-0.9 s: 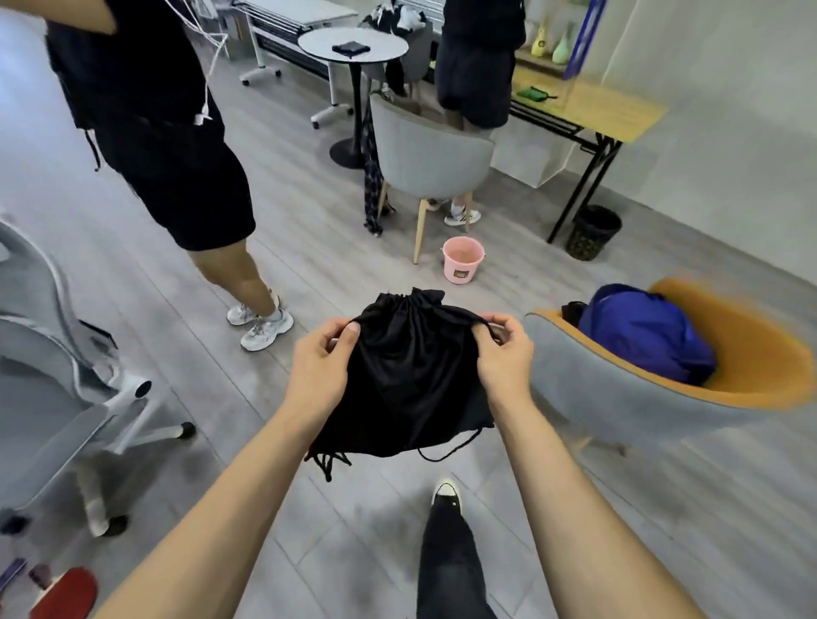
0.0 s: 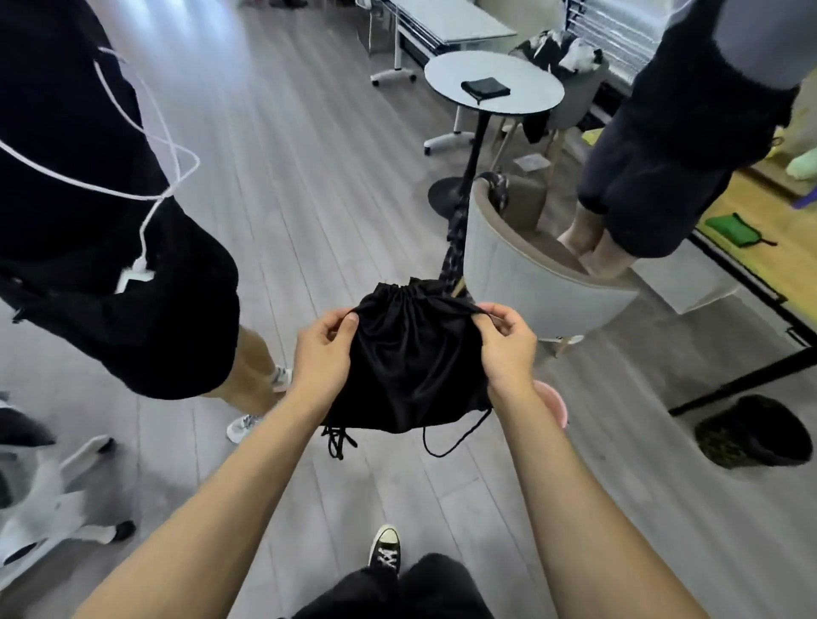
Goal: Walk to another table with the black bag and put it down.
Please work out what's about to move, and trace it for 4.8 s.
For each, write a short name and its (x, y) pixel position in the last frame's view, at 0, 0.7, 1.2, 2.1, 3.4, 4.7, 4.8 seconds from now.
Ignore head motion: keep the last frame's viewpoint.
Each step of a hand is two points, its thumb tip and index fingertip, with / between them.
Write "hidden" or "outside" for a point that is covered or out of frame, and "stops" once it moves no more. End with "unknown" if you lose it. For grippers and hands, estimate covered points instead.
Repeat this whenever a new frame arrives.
black drawstring bag: (411, 359) (381, 118) (343, 33) outside outside outside outside
left hand: (355, 316)/(370, 315) (338, 84)/(348, 80) (312, 8)/(318, 9) outside outside outside outside
right hand: (473, 316)/(476, 309) (408, 87)/(407, 80) (369, 16)/(367, 11) outside outside outside outside

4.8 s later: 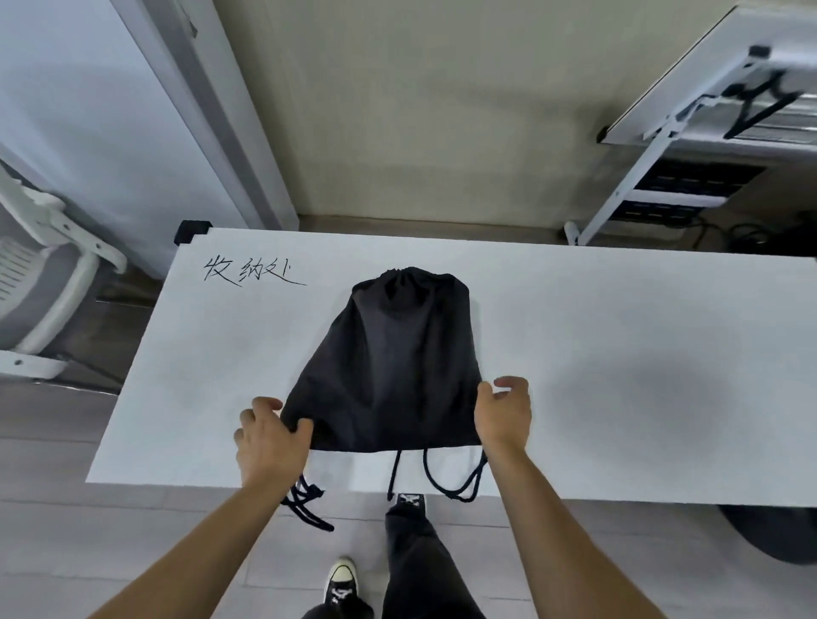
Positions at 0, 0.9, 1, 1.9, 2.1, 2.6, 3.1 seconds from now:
left hand: (302, 423)/(280, 412) (326, 472)/(273, 471) (341, 476)/(288, 473) (284, 375)/(271, 361) (294, 352)/(287, 338) (318, 356)/(315, 338) (300, 358)/(306, 368)
right hand: (487, 388)/(495, 384) (396, 483)/(410, 490) (408, 483)/(418, 489) (501, 390)/(497, 387) (489, 359)/(471, 356) (486, 310)/(486, 285) (464, 351)/(461, 349)

